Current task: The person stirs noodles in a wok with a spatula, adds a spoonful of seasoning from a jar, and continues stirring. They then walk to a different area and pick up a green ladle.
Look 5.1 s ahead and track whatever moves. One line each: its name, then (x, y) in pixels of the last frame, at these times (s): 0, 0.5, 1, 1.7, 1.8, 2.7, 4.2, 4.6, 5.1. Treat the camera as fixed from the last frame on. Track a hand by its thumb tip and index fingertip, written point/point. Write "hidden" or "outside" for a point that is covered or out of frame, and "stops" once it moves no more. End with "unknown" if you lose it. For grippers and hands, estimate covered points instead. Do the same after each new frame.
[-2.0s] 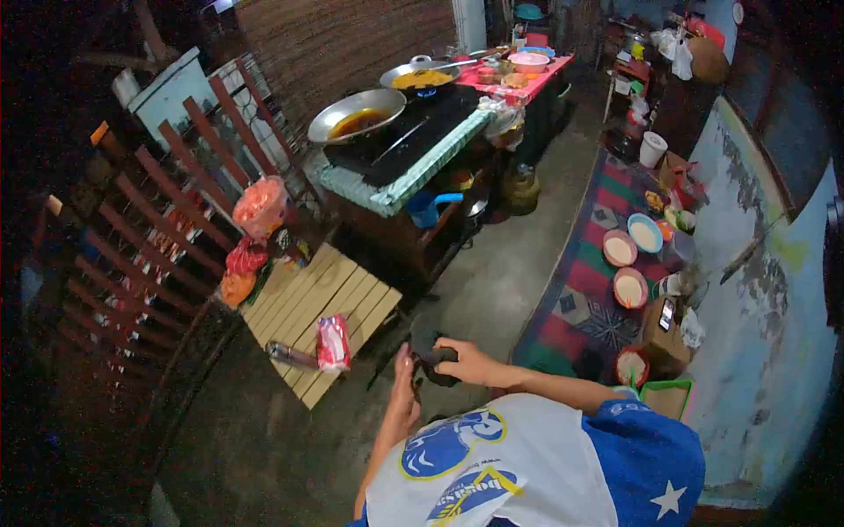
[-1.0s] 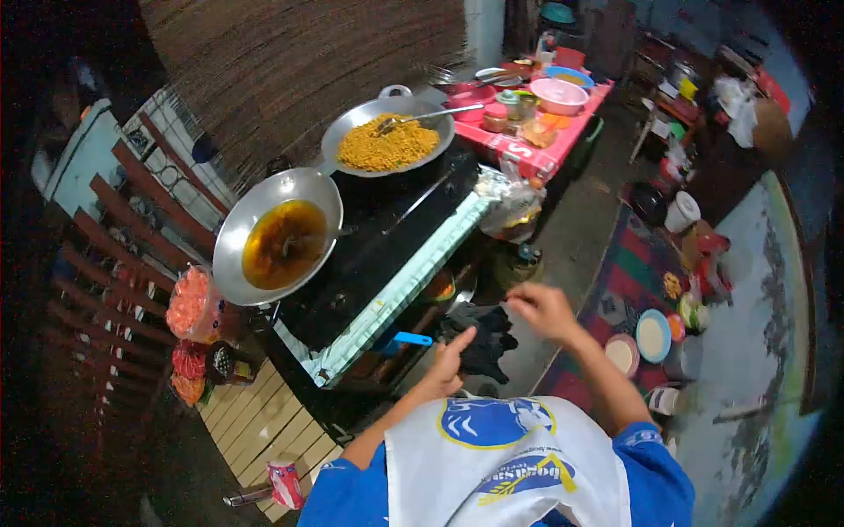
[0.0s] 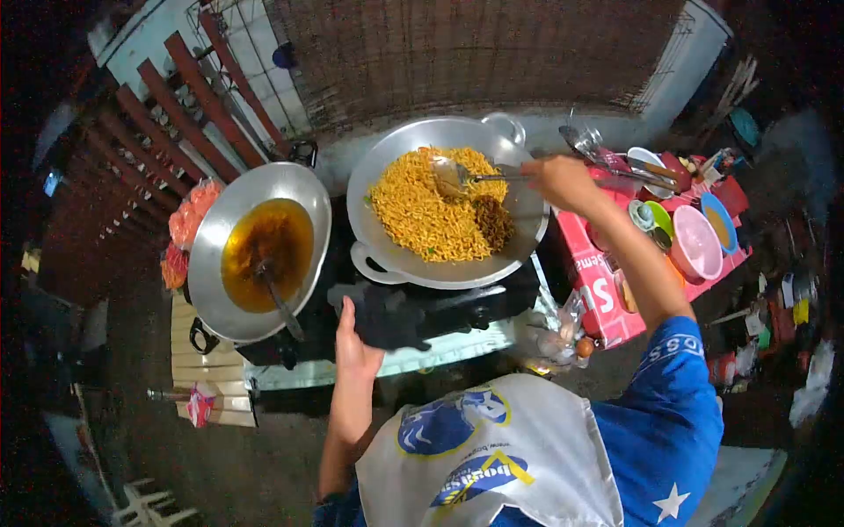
dark grey cloth: (380, 316) (365, 271) stops
long metal spatula: (501, 177) (551, 173) (518, 165) (538, 134) (516, 164) (500, 127) (535, 192) (529, 162) (502, 131)
left hand: (344, 298)/(369, 286) (371, 260)/(359, 259) (372, 261)/(359, 264) (366, 260)/(358, 263) (365, 258)/(355, 262) (368, 259)/(358, 260) (374, 259)/(358, 259) stops
right hand: (533, 190)/(526, 177) (555, 171)/(557, 168) (526, 171)/(520, 163) (543, 137)/(543, 130) (525, 160)/(523, 158) (514, 126)/(505, 125) (495, 205)/(494, 203) (517, 168)/(513, 163) (508, 138)/(497, 134)

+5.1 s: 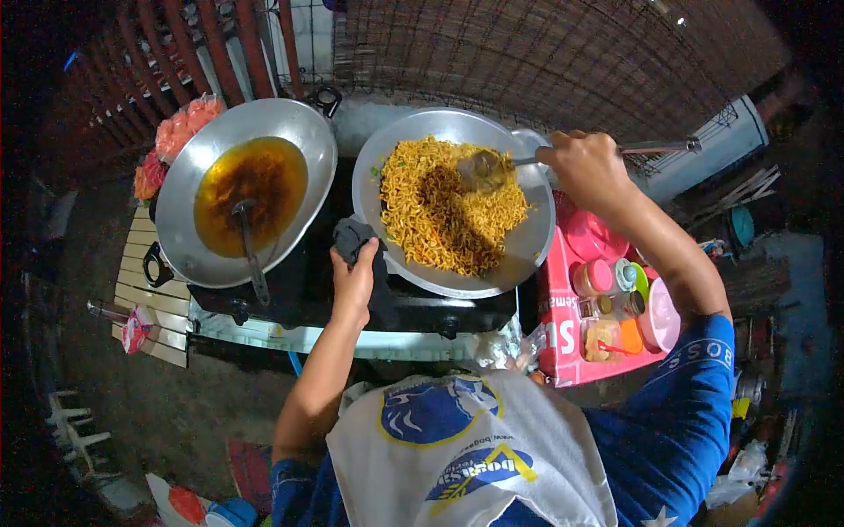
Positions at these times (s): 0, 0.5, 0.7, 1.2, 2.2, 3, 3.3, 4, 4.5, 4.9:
long metal spatula: (554, 158) (531, 253) (555, 239) (552, 177) (518, 211) (473, 195) (546, 218) (531, 187) (536, 252) (549, 224)
right hand: (557, 167)/(546, 159) (480, 232)/(480, 226) (507, 221)/(507, 216) (555, 182)/(544, 174) (520, 224)/(511, 211) (484, 211)/(474, 192) (566, 224)/(554, 216) (543, 199)/(536, 191) (499, 245)/(494, 235) (528, 224)/(520, 214)

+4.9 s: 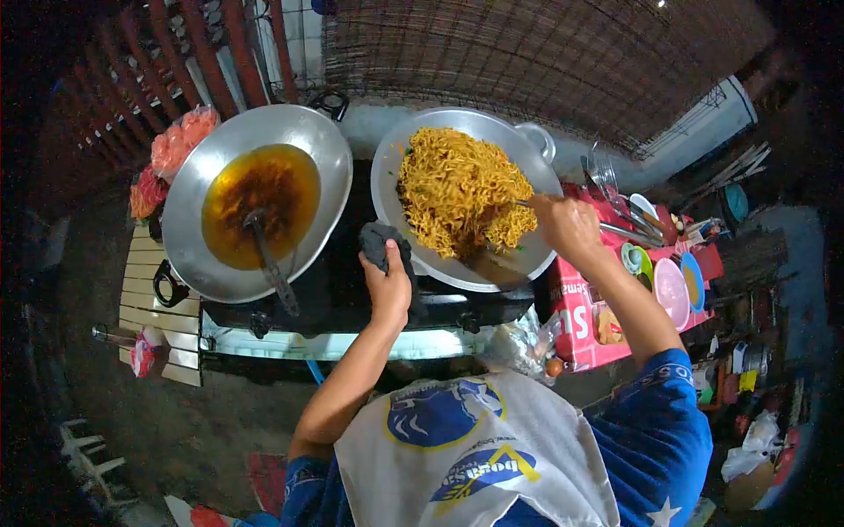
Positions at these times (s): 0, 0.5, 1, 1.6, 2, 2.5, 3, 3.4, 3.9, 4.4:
dark grey cloth: (382, 245) (382, 246) (381, 245) (381, 244) (378, 240) (377, 237) (374, 244) (374, 240) (372, 239) (315, 427)
long metal spatula: (567, 215) (566, 169) (561, 211) (576, 182) (575, 161) (564, 194) (578, 147) (534, 156) (546, 146) (544, 206)
left hand: (390, 241)/(377, 240) (390, 242)/(378, 241) (387, 242)/(372, 238) (391, 239)/(373, 240) (386, 237)/(373, 233) (385, 233)/(371, 228) (385, 241)/(369, 237) (385, 237)/(368, 235) (385, 235)/(363, 232) (306, 432)/(299, 439)
right hand: (548, 216)/(539, 207) (555, 187)/(553, 179) (561, 213)/(563, 212) (570, 187)/(567, 184) (585, 169)/(578, 162) (523, 191)/(521, 187) (586, 155)/(580, 148) (499, 170)/(497, 163) (568, 155)/(561, 148) (536, 200)/(534, 188)

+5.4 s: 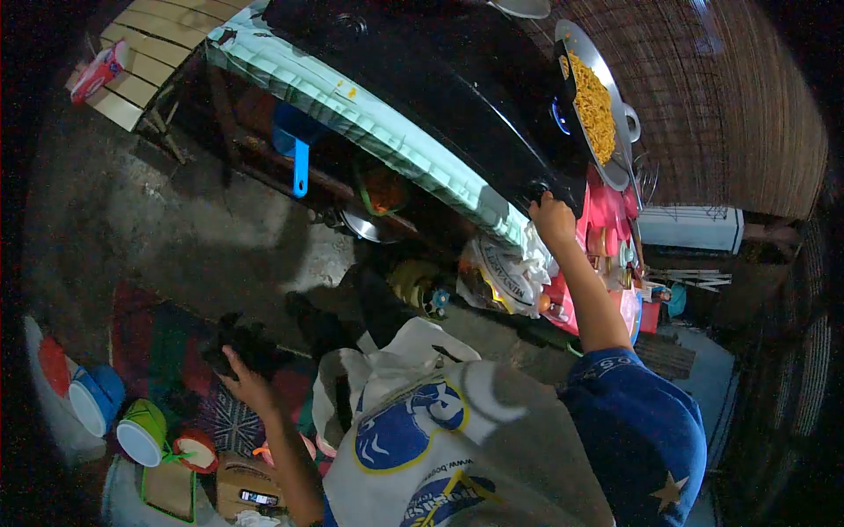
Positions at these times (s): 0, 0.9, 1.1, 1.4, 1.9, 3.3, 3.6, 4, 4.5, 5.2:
dark grey cloth: (244, 347) (263, 310) (349, 250) (544, 133) (578, 56) (564, 59) (552, 58) stops
long metal spatula: hidden (658, 171) (649, 163) (677, 134) (705, 132) (668, 156) stops
left hand: (234, 352)/(220, 348) (285, 311)/(241, 300) (328, 240)/(307, 232) (555, 115)/(523, 106) (599, 57)/(564, 50) (580, 62)/(550, 49) (570, 62)/(537, 48) (572, 63)/(544, 45) stops
right hand: (534, 203)/(546, 204) (622, 173)/(620, 179) (632, 151)/(632, 154) (656, 144)/(653, 135) (684, 139)/(678, 133) (637, 176)/(642, 165) (627, 156)/(622, 157) (642, 124)/(640, 119) (618, 114)/(616, 114) (643, 119)/(642, 120)

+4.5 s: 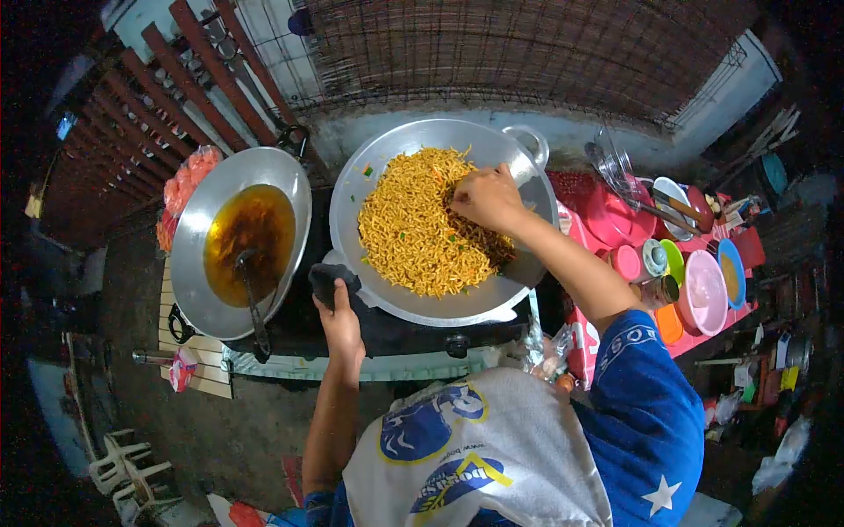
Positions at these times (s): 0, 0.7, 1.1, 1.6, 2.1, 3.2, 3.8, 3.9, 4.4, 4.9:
long metal spatula: (514, 227) (514, 227) (514, 227) (514, 227) (514, 227) (542, 133) (536, 133) (534, 118) (513, 133) (538, 121)
right hand: (463, 207)/(465, 204) (486, 186)/(491, 181) (493, 173)/(491, 174) (542, 180)/(523, 185) (681, 500)/(639, 494) (544, 135)/(542, 130) (517, 152)/(514, 145) (523, 135)/(519, 130) (477, 167)/(475, 158) (539, 130)/(539, 128)

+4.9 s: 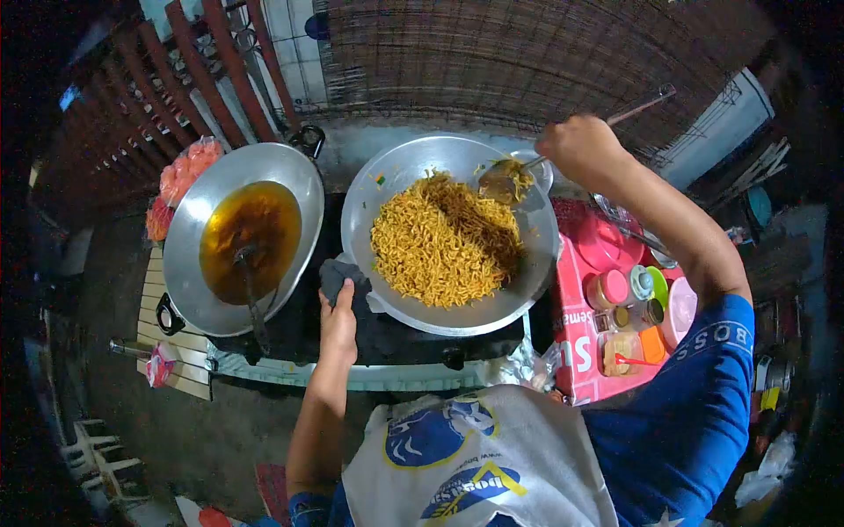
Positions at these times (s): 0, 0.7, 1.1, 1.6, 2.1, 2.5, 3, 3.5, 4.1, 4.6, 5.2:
long metal spatula: (561, 149) (551, 192) (549, 171) (560, 227) (552, 209) (548, 186) (534, 266) (560, 239) (577, 254) (528, 270) (556, 278)
right hand: (558, 156)/(558, 155) (527, 203)/(526, 196) (533, 190)/(525, 180) (524, 243)/(530, 235) (537, 213)/(532, 208) (536, 201)/(525, 188) (491, 274)/(494, 265) (535, 247)/(529, 237) (570, 251)/(572, 254) (491, 264)/(493, 254) (513, 295)/(512, 287)

